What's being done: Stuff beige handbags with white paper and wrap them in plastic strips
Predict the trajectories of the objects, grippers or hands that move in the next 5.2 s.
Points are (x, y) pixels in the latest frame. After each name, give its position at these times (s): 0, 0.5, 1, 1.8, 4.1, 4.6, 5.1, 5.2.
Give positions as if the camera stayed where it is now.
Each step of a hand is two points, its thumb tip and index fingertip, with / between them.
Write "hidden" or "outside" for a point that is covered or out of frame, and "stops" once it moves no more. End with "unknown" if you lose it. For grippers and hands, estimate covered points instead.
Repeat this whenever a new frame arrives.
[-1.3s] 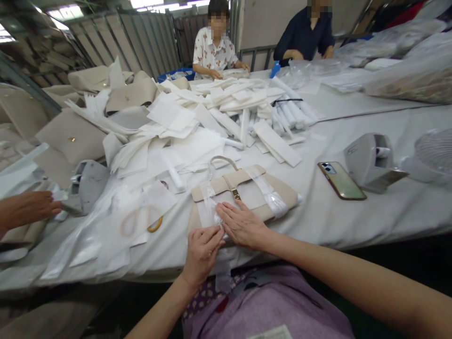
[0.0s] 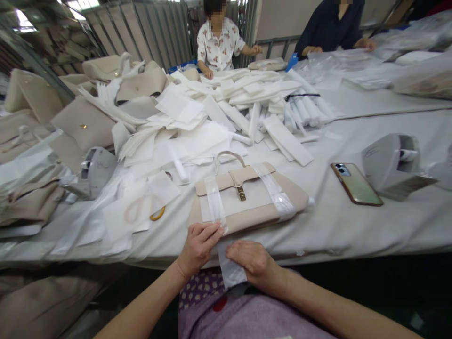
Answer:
clear plastic strip: (218, 217) (215, 207) (215, 203) stops
piece of clear tape: hidden hidden hidden hidden (420, 199) (423, 216) (368, 190) (343, 193)
left hand: (212, 237)/(224, 228) (214, 243)/(223, 227) (213, 223)/(214, 217) (231, 233)/(226, 219) unknown
right hand: (236, 257)/(226, 261) (230, 231)/(218, 236) (223, 213)/(221, 219) (221, 205)/(226, 211) (423, 197)/(420, 203) (429, 211)/(423, 219) (379, 186)/(365, 196) (357, 185)/(345, 201)

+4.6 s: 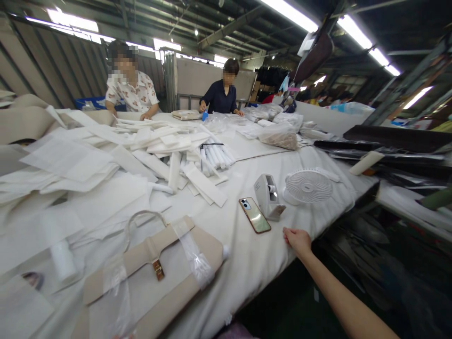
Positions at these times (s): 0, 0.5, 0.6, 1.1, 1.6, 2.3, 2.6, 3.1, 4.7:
piece of clear tape: (284, 232) (242, 247) (219, 272) outside outside outside outside outside outside
right hand: (285, 228)/(285, 234) (245, 246)/(243, 251) (223, 266)/(224, 276) (107, 333)/(121, 336) (98, 322)/(120, 327) outside outside (121, 337)/(142, 333) outside

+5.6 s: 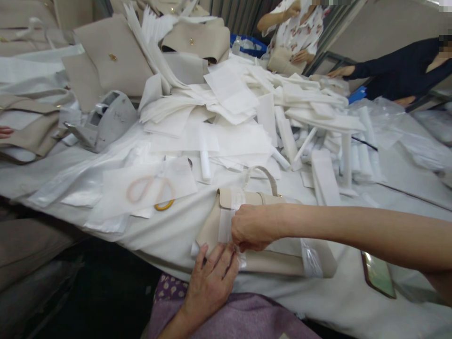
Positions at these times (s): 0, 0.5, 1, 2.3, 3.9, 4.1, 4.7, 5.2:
clear plastic strip: (235, 226) (235, 226) (235, 226) (235, 226) (242, 222) (243, 221) (247, 225) (258, 209)
clear plastic strip: (311, 254) (311, 254) (311, 254) (311, 254) (311, 254) (311, 254) (311, 254) (322, 248)
piece of clear tape: (235, 245) (231, 235) hidden hidden hidden hidden hidden hidden
white rectangular foam pad: (326, 179) (326, 179) (326, 179) (326, 179) (329, 237) (309, 248) (275, 238) (288, 240)
left hand: (232, 268)/(239, 254) (229, 264)/(237, 255) (230, 262)/(238, 255) (203, 238)/(201, 221) (246, 216)/(238, 218) (250, 224)/(242, 231) (253, 218)/(242, 228) (290, 226)/(274, 211)
right hand: (244, 247)/(246, 247) (238, 237)/(239, 234) (235, 212)/(244, 200) (326, 241)/(331, 221) (349, 232)/(328, 227) (331, 236)/(311, 235) (275, 223)/(268, 230) (333, 232)/(324, 240)

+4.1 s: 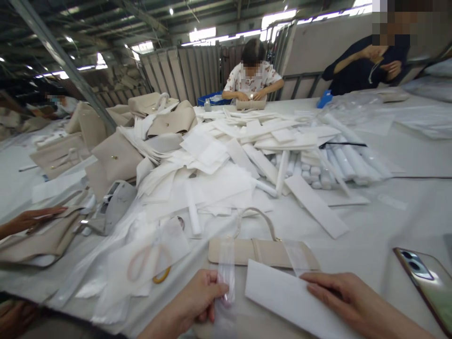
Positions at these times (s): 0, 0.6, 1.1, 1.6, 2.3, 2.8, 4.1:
beige handbag with gold clasp: (258, 287) (258, 287) (258, 287) (258, 287) (258, 287) (258, 287) (260, 301)
clear plastic strip: (226, 280) (224, 286) (230, 265) stops
clear plastic strip: (299, 259) (299, 259) (317, 296) (314, 297) (318, 303) (318, 305) (313, 302)
white rectangular foam pad: (297, 301) (260, 295) (269, 297) (263, 302) (251, 293) (248, 289) (262, 289)
left hand: (230, 283)/(226, 293) (225, 278)/(223, 291) (262, 279)/(255, 259) (277, 293)/(270, 287) (264, 276)/(257, 277) (262, 274)/(256, 276) (191, 279)/(191, 275)
right hand: (307, 282)/(296, 283) (257, 274)/(256, 284) (323, 271)/(322, 282) (314, 294)/(326, 311) (317, 291)/(329, 312) (312, 297)/(326, 320) (323, 293)/(334, 318)

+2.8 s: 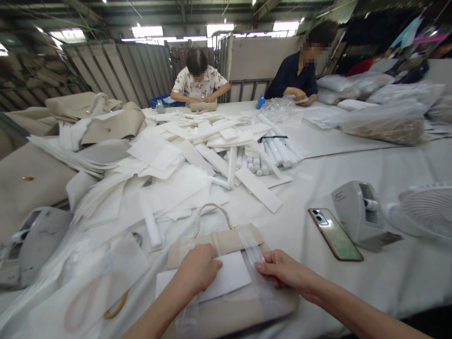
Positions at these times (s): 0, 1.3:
white rectangular foam pad: (206, 278) (220, 272)
left hand: (217, 259)/(213, 263) (147, 292)/(151, 287)
right hand: (253, 263)/(265, 277) (263, 257)/(272, 273)

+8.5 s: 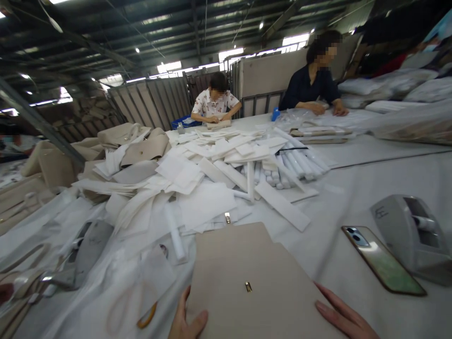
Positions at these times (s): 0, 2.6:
left hand: (202, 302)/(186, 283) (246, 302)/(251, 278)
right hand: (319, 293)/(308, 279) (251, 259)/(241, 259)

